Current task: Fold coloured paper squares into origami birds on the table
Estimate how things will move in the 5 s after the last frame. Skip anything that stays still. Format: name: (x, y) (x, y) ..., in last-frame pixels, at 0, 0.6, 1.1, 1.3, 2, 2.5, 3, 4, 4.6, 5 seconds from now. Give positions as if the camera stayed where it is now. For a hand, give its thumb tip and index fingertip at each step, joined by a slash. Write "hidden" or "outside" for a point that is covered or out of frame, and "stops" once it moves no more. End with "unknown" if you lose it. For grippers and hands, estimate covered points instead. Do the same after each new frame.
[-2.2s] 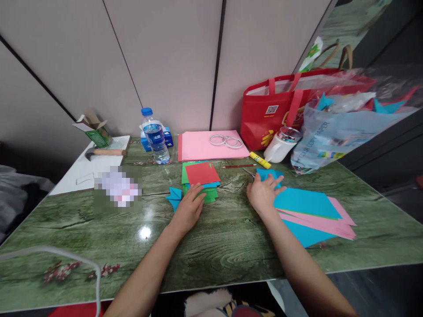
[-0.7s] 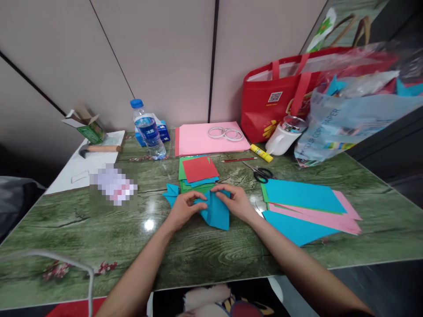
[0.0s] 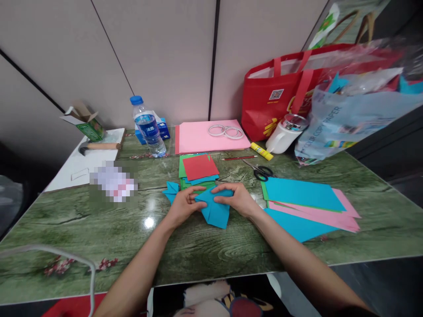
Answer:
partly folded blue origami paper: (215, 208) (215, 208) (210, 217) (217, 228) (212, 218) (208, 191) (204, 184) (217, 210) stops
left hand: (210, 205)/(206, 189) (207, 196)/(202, 202) (207, 197)/(201, 205) (214, 206)/(205, 214) (205, 195)/(198, 205) (200, 193)/(199, 191) (192, 186)/(194, 181) (203, 220)/(210, 216) (210, 234)/(215, 230) (213, 230)/(216, 228)
right hand: (214, 199)/(213, 193) (215, 199)/(212, 193) (214, 205)/(211, 205) (212, 204)/(213, 206) (222, 198)/(221, 200) (200, 212)/(197, 206) (208, 201)/(207, 207) (231, 231)/(223, 226) (228, 235)/(223, 222) (219, 229)/(221, 225)

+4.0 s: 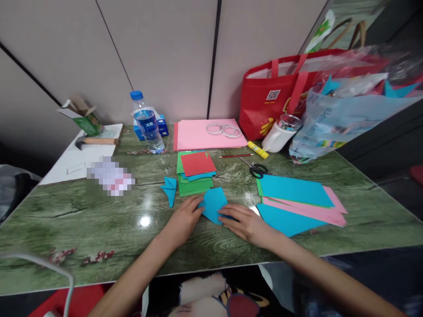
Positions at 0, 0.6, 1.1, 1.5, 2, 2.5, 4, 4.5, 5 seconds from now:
left hand: (200, 214)/(207, 210) (206, 227)/(211, 224) (210, 223)/(212, 222) (208, 217)/(211, 214) (206, 224)/(210, 215) (206, 232)/(209, 221) (202, 230)/(209, 219) stops
right hand: (227, 224)/(219, 220) (224, 228)/(219, 216) (215, 223)/(217, 219) (220, 217)/(219, 221) (215, 208)/(217, 210) (215, 207)/(214, 206) (220, 209)/(219, 205) stops

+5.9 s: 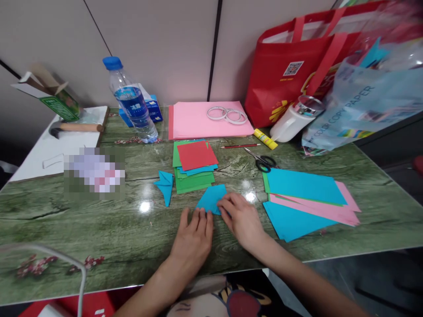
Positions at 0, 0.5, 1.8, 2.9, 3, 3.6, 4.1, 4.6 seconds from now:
partly folded blue origami paper: (212, 200) (214, 200) (217, 218) (212, 233) stops
left hand: (209, 227)/(212, 214) (202, 229)/(208, 214) (192, 231)/(207, 218) (198, 230)/(208, 220) (198, 230)/(207, 220) (197, 231)/(209, 220) (198, 231)/(208, 219) (204, 232)/(208, 219)
right hand: (222, 208)/(217, 209) (214, 224)/(210, 217) (214, 205)/(212, 197) (219, 236)/(209, 218) (220, 237)/(210, 219) (221, 233)/(210, 220) (219, 238)/(208, 222) (219, 230)/(206, 215)

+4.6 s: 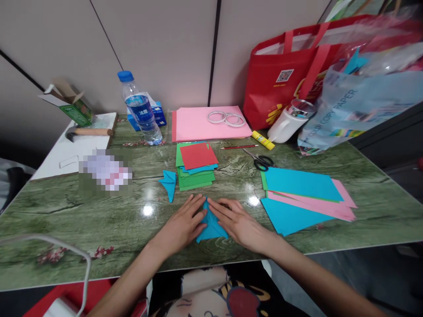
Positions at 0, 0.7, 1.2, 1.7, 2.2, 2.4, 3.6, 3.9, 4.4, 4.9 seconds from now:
left hand: (205, 225)/(209, 213) (205, 226)/(210, 215) (205, 230)/(211, 221) (203, 229)/(211, 223) (203, 229)/(213, 223) (203, 229)/(212, 223) (205, 229)/(208, 228) (205, 231)/(211, 227) (204, 230)/(213, 224) (204, 233)/(208, 229)
right hand: (219, 223)/(207, 209) (219, 221)/(207, 208) (220, 221)/(207, 207) (217, 222)/(207, 207) (218, 222)/(206, 208) (218, 222)/(207, 204) (219, 221)/(209, 198) (219, 220)/(210, 198) (217, 219)/(206, 199) (215, 220)/(204, 205)

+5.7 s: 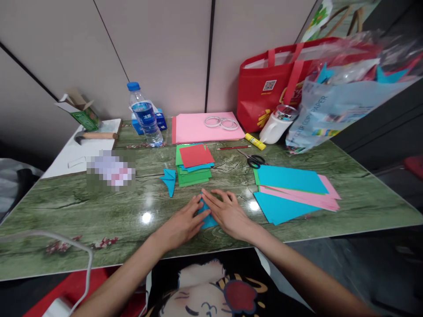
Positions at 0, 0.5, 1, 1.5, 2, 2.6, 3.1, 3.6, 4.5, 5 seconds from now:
partly folded blue origami paper: (208, 217) (207, 215) (207, 215) (206, 215) (210, 216) (209, 216) (210, 215) (210, 219) (202, 192) (206, 192)
left hand: (202, 223)/(209, 214) (201, 221)/(210, 214) (202, 221)/(210, 216) (202, 221)/(209, 215) (203, 222)/(210, 216) (202, 221)/(209, 216) (202, 222)/(209, 216) (201, 223)/(212, 216) (210, 188)/(199, 188) (213, 187)/(207, 193)
right hand: (211, 211)/(201, 198) (211, 211)/(203, 197) (211, 212)/(202, 199) (212, 211)/(201, 198) (212, 208)/(201, 196) (205, 201)/(202, 194) (204, 191)/(202, 190) (210, 207)/(202, 198) (200, 179)/(203, 174) (203, 173)/(205, 176)

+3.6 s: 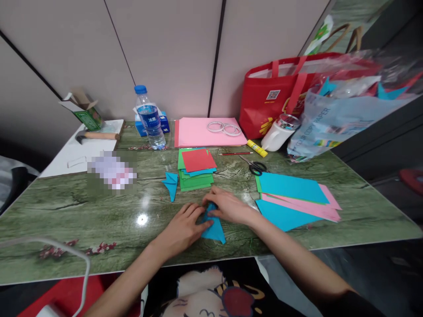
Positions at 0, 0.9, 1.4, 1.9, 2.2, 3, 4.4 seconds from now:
partly folded blue origami paper: (213, 225) (206, 197) (210, 198) stops
left hand: (203, 229)/(215, 223) (214, 194)/(202, 194) (217, 193)/(210, 199) (214, 189)/(206, 196) (213, 187)/(210, 190) (212, 184)/(207, 198) (216, 190)/(215, 203)
right hand: (213, 213)/(205, 204) (205, 184)/(207, 179) (207, 179)/(209, 182) (206, 180)/(209, 178) (211, 177)/(211, 176) (209, 177)/(211, 176) (209, 173)/(214, 185)

